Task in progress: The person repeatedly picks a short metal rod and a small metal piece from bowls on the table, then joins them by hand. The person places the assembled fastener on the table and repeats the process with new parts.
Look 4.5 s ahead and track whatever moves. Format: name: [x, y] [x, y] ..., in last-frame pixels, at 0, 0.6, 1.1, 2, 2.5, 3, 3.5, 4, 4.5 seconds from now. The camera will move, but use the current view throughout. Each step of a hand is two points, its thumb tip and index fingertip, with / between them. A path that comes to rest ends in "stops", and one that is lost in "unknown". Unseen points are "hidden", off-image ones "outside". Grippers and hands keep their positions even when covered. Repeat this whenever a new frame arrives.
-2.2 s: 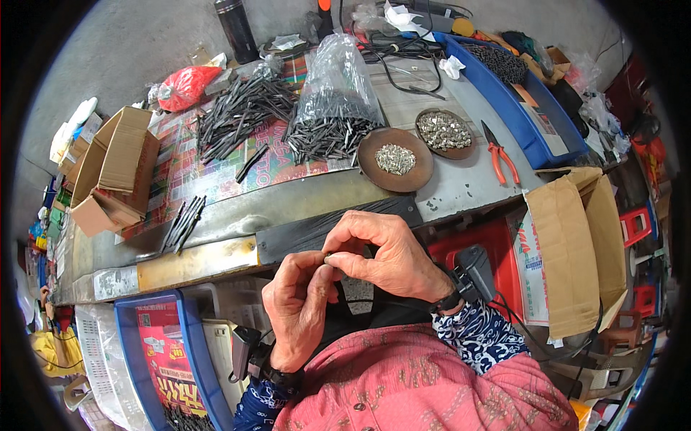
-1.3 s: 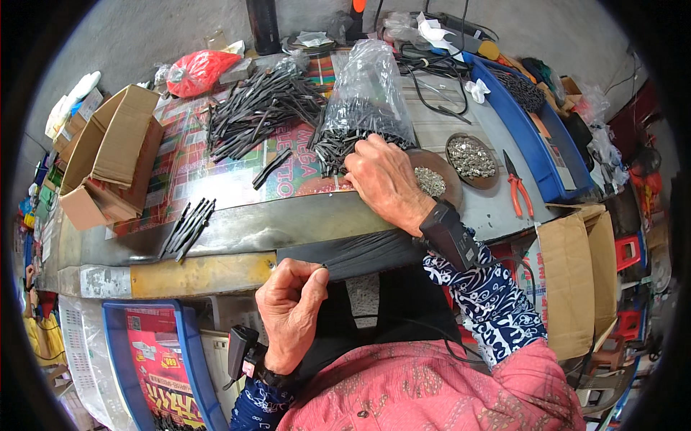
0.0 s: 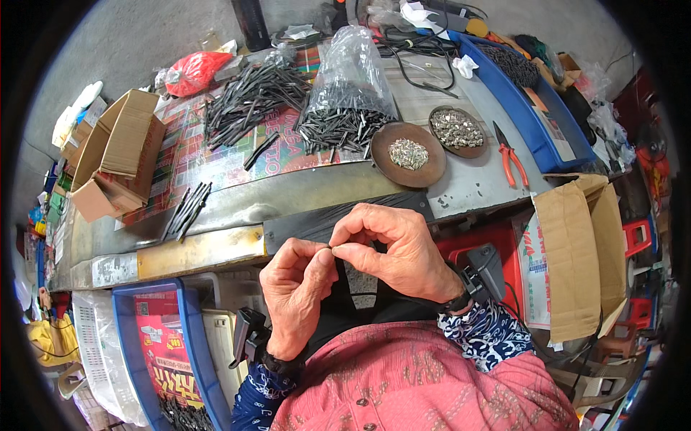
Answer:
long black rod: [328, 250] [343, 264] [343, 263] [336, 246] [319, 214] [328, 216] [331, 216] [335, 215] [327, 217]
short black rod: [331, 247] [349, 251] [347, 253] [340, 231] [319, 203] [330, 208] [333, 207] [338, 207] [330, 208]
orange-handled pliers: [506, 152] [506, 152] [506, 152] [506, 152] [504, 150] [504, 140] [374, 197] [372, 208] [493, 140]
left hand: [325, 253]/[328, 254] [337, 265]/[343, 263] [338, 267]/[343, 264] [332, 249]/[337, 249] [320, 217]/[324, 209] [327, 221]/[331, 214] [329, 221]/[329, 218] [332, 220]/[333, 218] [327, 219]/[330, 216]
right hand: [339, 250]/[337, 243] [351, 237]/[349, 237] [347, 236]/[347, 235] [383, 209]/[378, 194] [491, 157]/[509, 145] [501, 144]/[513, 133] [388, 218]/[394, 195] [379, 224]/[384, 207] [486, 146]/[499, 150]

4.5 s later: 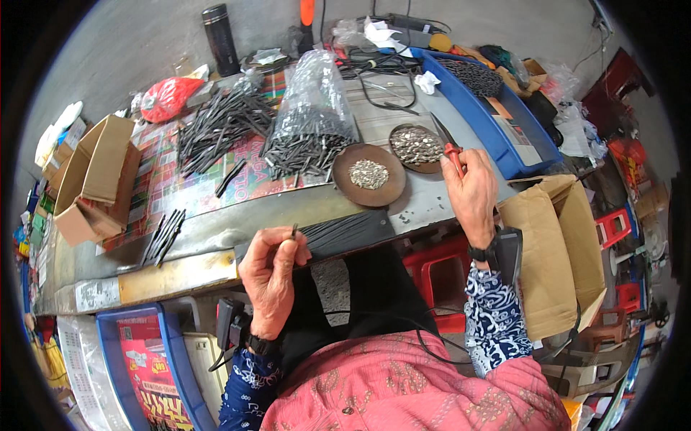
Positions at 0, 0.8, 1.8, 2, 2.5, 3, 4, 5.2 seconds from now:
long black rod: [293, 239] [310, 252] [314, 265] [309, 269] [307, 275] [302, 281] [294, 271] [294, 275]
short black rod: [295, 231] [315, 240] [317, 245] [312, 249] [313, 250] [315, 263] [296, 252] [296, 252]
orange-handled pliers: [452, 153] [462, 163] stops
small silver metal clip: hidden hidden [324, 261] [316, 269] [308, 274] [307, 277] hidden hidden
left hand: [292, 241]/[296, 238] [308, 253]/[307, 247] [309, 270]/[309, 257] [305, 273]/[306, 261] [304, 281]/[305, 268] [295, 282]/[299, 275] [289, 277]/[290, 267] [288, 282]/[288, 269]
right hand: [445, 160]/[459, 163] [409, 177]/[419, 163] [338, 257]/[338, 251] [321, 271]/[323, 261] [314, 276]/[316, 264] [318, 275]/[331, 244] [297, 272]/[306, 265] [284, 270]/[292, 209]

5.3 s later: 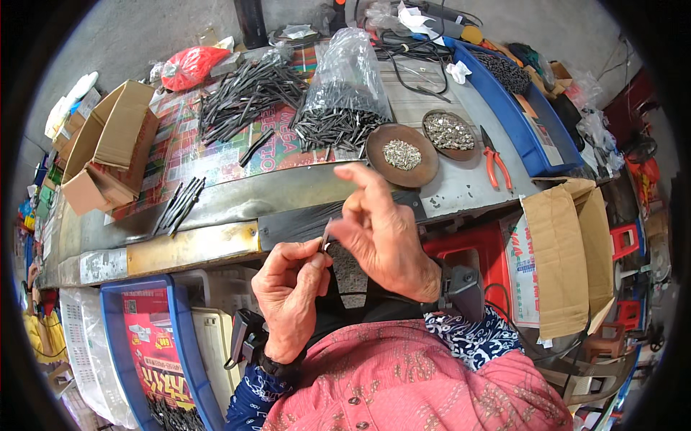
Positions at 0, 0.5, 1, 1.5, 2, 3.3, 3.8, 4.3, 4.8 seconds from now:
long black rod: [323, 251] [319, 248] [302, 247] [287, 246] [275, 245] [184, 196] [190, 184] hidden hidden
short black rod: [327, 231] [323, 230] [320, 227] [324, 225] [286, 235] [195, 186] [196, 178] hidden hidden
left hand: [317, 257]/[316, 246] [315, 259]/[315, 247] [312, 255]/[312, 247] [314, 256]/[314, 246] [267, 255]/[274, 240] [185, 207]/[184, 203] [200, 195]/[199, 189] [236, 160]/[237, 153] [244, 158]/[237, 153]
right hand: [319, 237]/[339, 172] [313, 255]/[333, 240] [311, 242]/[328, 239] [308, 243]/[333, 243] [336, 210]/[358, 211] [401, 183]/[408, 166] [390, 190]/[402, 168] [393, 188]/[401, 168] [392, 193]/[403, 180]

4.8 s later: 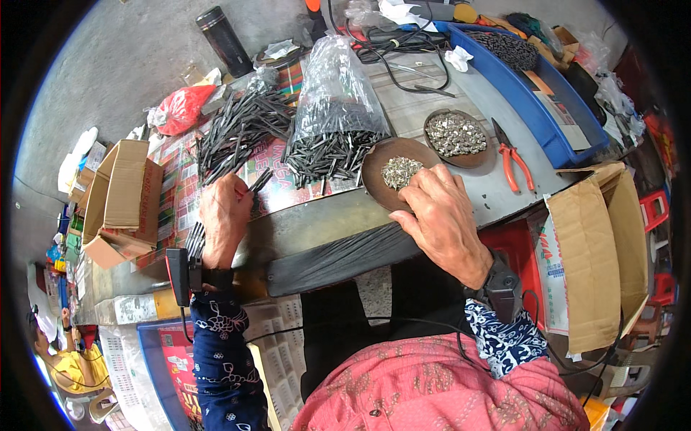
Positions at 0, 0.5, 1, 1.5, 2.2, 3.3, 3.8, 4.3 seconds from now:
long black rod: [257, 182] [252, 214] [274, 273] [303, 281] [349, 314] [336, 292] stops
tiny silver metal piece: hidden hidden hidden [379, 230] [342, 286] [338, 285] stops
left hand: [248, 196]/[240, 193] [243, 223]/[240, 221] [273, 273]/[268, 263] [320, 275]/[320, 271] [359, 306]/[349, 296] [347, 295]/[334, 285] stops
right hand: [398, 217]/[408, 202] [398, 215]/[409, 201] [401, 212]/[406, 202] [389, 231]/[391, 225] [351, 291]/[353, 283] [346, 286]/[350, 279] [347, 281]/[351, 274] [346, 280]/[351, 274]

